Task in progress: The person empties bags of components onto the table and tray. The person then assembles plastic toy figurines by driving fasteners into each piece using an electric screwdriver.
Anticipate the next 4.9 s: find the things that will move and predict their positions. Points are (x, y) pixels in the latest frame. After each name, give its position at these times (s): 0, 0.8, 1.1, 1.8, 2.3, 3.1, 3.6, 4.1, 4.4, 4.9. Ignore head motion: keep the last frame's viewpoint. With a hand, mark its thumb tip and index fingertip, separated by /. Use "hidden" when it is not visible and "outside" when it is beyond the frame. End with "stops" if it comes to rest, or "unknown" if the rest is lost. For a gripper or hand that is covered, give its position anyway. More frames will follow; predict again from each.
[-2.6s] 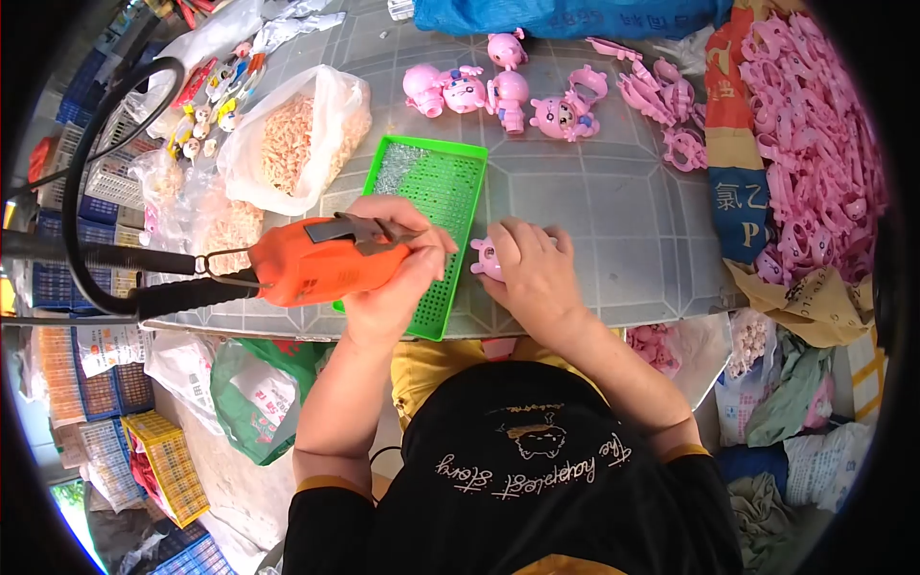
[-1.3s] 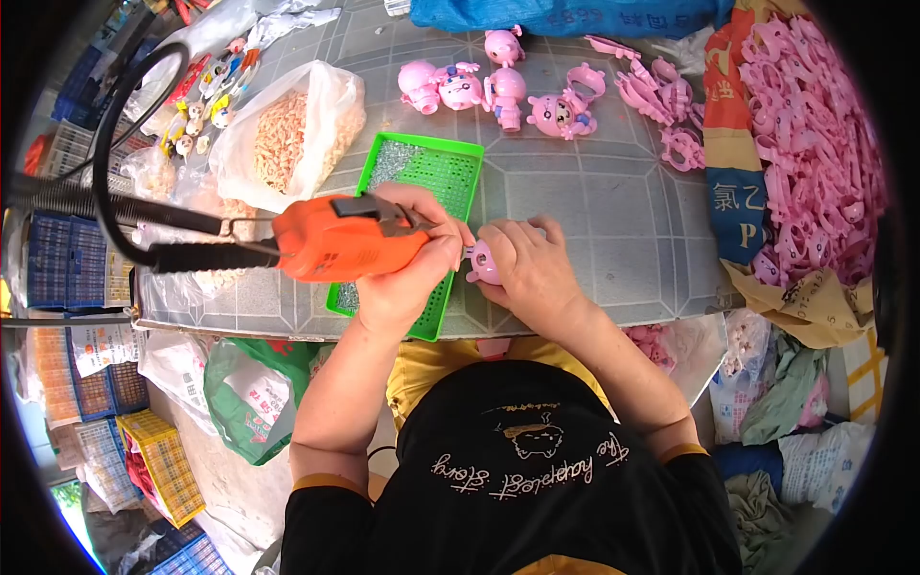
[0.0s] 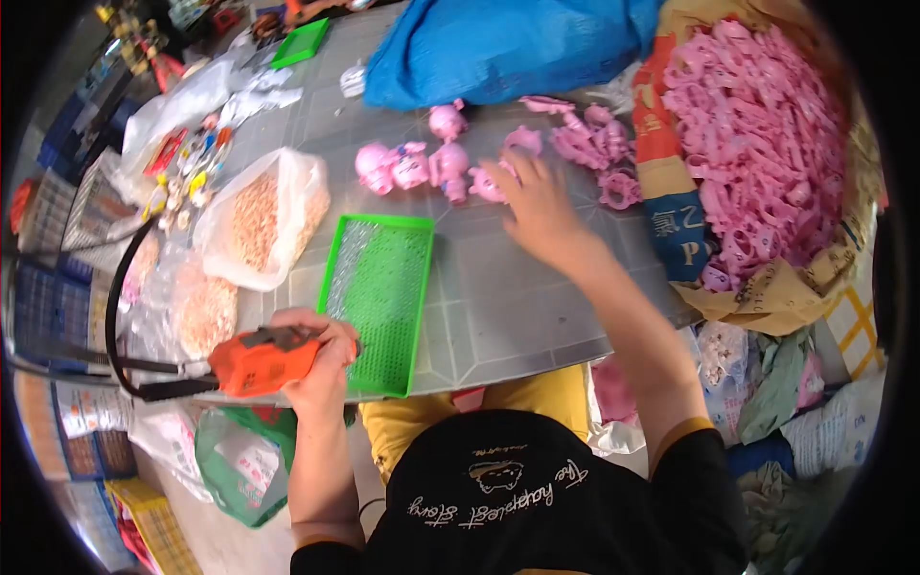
orange electric screwdriver: (267, 361) (266, 336) (274, 326) (265, 350) (326, 355) (287, 311) (288, 317) (279, 333) (304, 335) (347, 297)
pink toy figurine: (493, 183) (432, 322) (417, 322) (429, 318) (441, 316) (432, 319) (429, 319) (431, 317) (437, 316) (441, 316)
left hand: (337, 338)/(312, 315) (325, 323)/(308, 303) (330, 316)/(314, 296) (329, 324)/(308, 302) (407, 342)/(391, 313) (351, 306)/(335, 282) (349, 310)/(333, 286) (349, 314)/(329, 290) (395, 316)/(370, 288) (423, 302)/(409, 277)
right hand: (505, 215)/(492, 171) (471, 340)/(463, 294) (453, 331)/(446, 300) (450, 329)/(450, 306) (452, 330)/(454, 308) (452, 335)/(449, 308) (450, 332)/(452, 309) stops

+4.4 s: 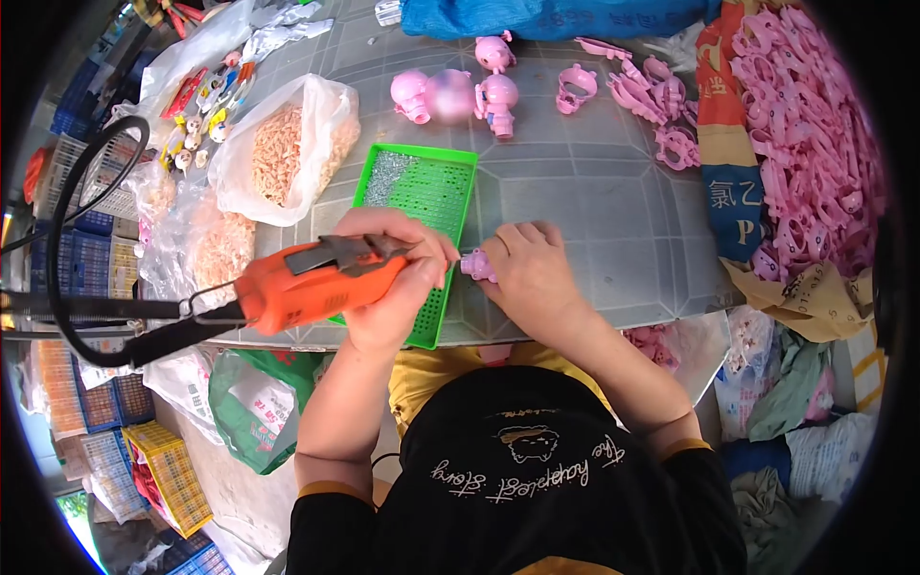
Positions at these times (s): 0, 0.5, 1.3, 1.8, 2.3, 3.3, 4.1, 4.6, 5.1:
orange electric screwdriver: (319, 282) (375, 236) (307, 267) (308, 269) (325, 293) (335, 248) (316, 282) (361, 252) (388, 241)
pink toy figurine: (482, 264) (483, 265) (515, 266) (490, 260) (484, 258) (487, 267) stops
left hand: (432, 261)/(404, 225) (467, 246)/(452, 215) (381, 255)/(365, 225) (384, 256)/(365, 227) (435, 276)/(410, 238) (416, 247)/(399, 213) (431, 263)/(405, 230) (459, 253)/(442, 222) (461, 244)/(450, 217)
right hand: (490, 279)/(495, 254) (489, 276)/(493, 256) (514, 283)/(534, 225) (505, 282)/(497, 228) (484, 274)/(489, 230) (486, 284)/(484, 242) stops

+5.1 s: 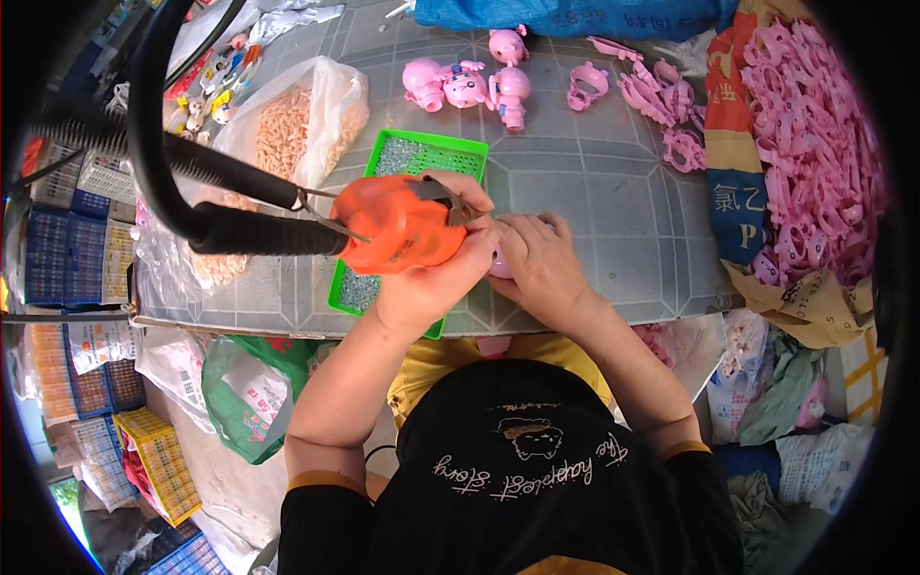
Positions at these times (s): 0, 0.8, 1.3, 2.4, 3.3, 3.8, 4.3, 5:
orange electric screwdriver: (402, 224) (293, 268) (271, 281) (260, 292) (274, 279) (313, 235) (319, 243) (355, 277)
pink toy figurine: (500, 262) (528, 248) (704, 356) hidden hidden hidden hidden hidden
pink toy figurine: (507, 46) (507, 46) (507, 46) (507, 46) (550, 82) (518, 257) (500, 252) (496, 251)
bunch of three pink toy figurines: (466, 88) (466, 88) (466, 88) (549, 105) (601, 156) stops
left hand: (477, 231)/(468, 202) (426, 244)/(391, 202) (369, 262)/(342, 232) (341, 268)/(317, 241) (367, 273)/(332, 229) (394, 234)/(375, 213) (397, 240)/(380, 215) (466, 266)/(446, 230)
right hand: (492, 273)/(494, 232) (517, 271)/(527, 219) (693, 373)/(709, 327) (537, 141)/(527, 84) (568, 86)/(556, 68) (520, 274)/(523, 226) (508, 272)/(512, 243) (504, 267)/(510, 245)

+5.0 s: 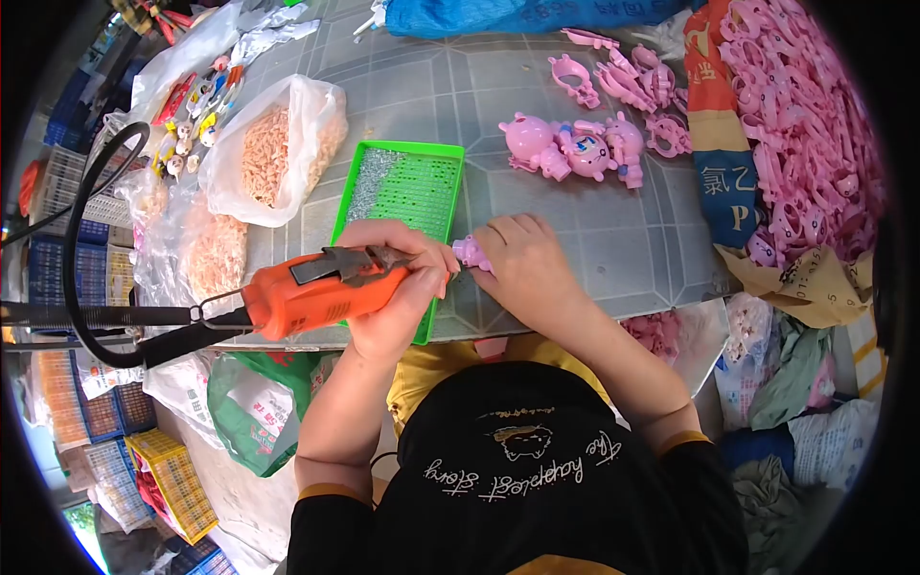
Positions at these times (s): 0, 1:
orange electric screwdriver: (325, 290) (342, 281)
left hand: (433, 272)/(409, 238) (446, 265)/(426, 229)

